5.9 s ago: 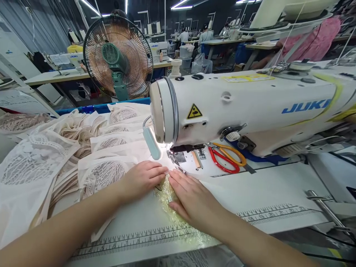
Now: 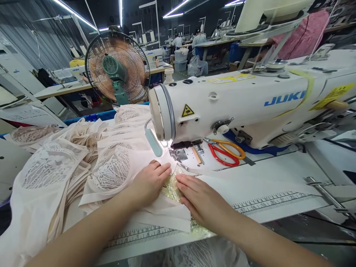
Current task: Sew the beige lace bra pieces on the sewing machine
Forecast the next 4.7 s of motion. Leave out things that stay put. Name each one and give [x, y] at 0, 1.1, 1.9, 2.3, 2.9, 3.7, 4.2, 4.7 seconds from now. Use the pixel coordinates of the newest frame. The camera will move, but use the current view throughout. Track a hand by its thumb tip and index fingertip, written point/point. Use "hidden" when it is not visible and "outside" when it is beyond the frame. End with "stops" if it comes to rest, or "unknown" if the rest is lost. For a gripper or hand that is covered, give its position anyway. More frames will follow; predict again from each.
beige lace bra piece: [116, 172] [119, 174] [122, 179] [126, 174] [121, 178] [123, 174] [121, 171] [118, 176]
left hand: [164, 178]/[174, 172] [123, 185]/[130, 171] [98, 168]/[95, 175] [163, 153]/[160, 153] [166, 187]/[169, 170] [168, 177]/[169, 166] [166, 170]/[166, 163] [168, 186]/[176, 177]
right hand: [183, 196]/[174, 187] [185, 229]/[182, 242] [185, 170]/[185, 176] [161, 193]/[159, 183] [171, 202]/[166, 185] [180, 202]/[176, 185] [179, 197]/[174, 180] [180, 193]/[173, 176]

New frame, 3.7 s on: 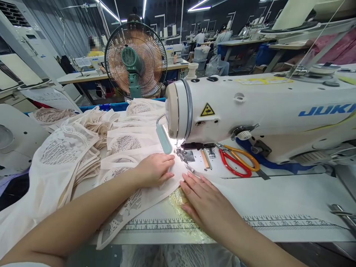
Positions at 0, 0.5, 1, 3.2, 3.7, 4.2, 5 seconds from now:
beige lace bra piece: [128, 165] [127, 162] [123, 165] [127, 148] stops
beige lace bra piece: [175, 257] [175, 257] [175, 257] [179, 260] [194, 256] [174, 246] [129, 183]
left hand: [172, 175]/[174, 164] [171, 168]/[172, 161] [171, 183]/[180, 176] outside outside/[184, 259] outside [107, 167]/[97, 171]
right hand: [181, 201]/[179, 184] [181, 196]/[178, 179] [182, 192]/[178, 174] [214, 260]/[208, 240] unknown

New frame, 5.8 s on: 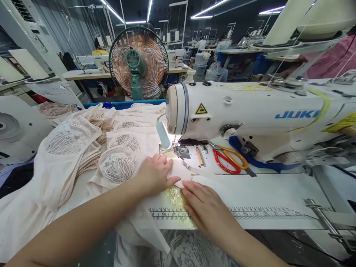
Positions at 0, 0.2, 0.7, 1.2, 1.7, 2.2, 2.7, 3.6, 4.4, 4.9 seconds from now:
beige lace bra piece: [125, 172] [126, 171] [124, 168] [123, 167] [124, 168] [127, 161] [127, 156] [126, 153] [127, 196] [131, 170]
left hand: [179, 179]/[172, 163] [179, 174]/[171, 160] [177, 166]/[172, 157] [174, 165]/[171, 155] [164, 177]/[175, 170] [170, 169]/[178, 168] [168, 162]/[175, 162] [159, 152]/[163, 151] [116, 160]/[119, 164] [143, 151]/[144, 150]
right hand: [189, 202]/[182, 192] [189, 204]/[181, 192] [185, 200]/[178, 187] [179, 198]/[172, 185] [173, 196]/[168, 181] [178, 197]/[172, 183] [179, 197]/[172, 184] [148, 227]/[154, 206] [210, 191]/[200, 183] [176, 178]/[176, 177]

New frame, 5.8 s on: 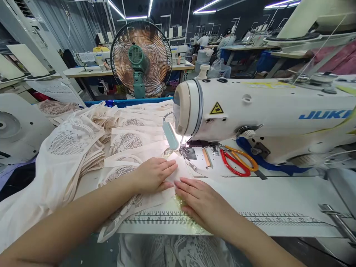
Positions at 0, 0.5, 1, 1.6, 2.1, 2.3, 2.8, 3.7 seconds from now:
beige lace bra piece: [131, 165] [134, 162] [133, 161] [133, 159] [133, 158] [133, 157] [132, 157] [132, 153]
left hand: [174, 186]/[177, 168] [180, 176]/[177, 164] [177, 180]/[180, 168] [178, 173]/[178, 158] [177, 172]/[177, 159] [178, 172]/[177, 159] [176, 171]/[177, 158] [170, 168]/[178, 166]
right hand: [182, 205]/[174, 192] [188, 199]/[181, 185] [191, 195]/[185, 183] [190, 194]/[185, 179] [190, 194]/[185, 179] [190, 194]/[185, 179] [188, 194]/[184, 178] [182, 185]/[181, 172]

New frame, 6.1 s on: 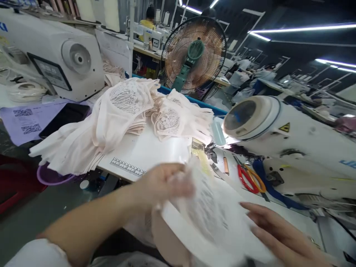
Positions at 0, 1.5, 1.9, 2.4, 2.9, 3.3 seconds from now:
beige lace bra piece: [203, 215] [161, 136] [161, 132] stops
left hand: [198, 193]/[196, 189] [209, 163]/[202, 156] [205, 159]/[202, 156] [204, 162]/[207, 161] [202, 153]/[203, 153] [200, 148]/[199, 147]
right hand: [237, 218]/[229, 204] [217, 186]/[208, 178] [208, 180]/[203, 170] [212, 183]/[206, 172] [212, 183]/[206, 173] [200, 183]/[196, 173]

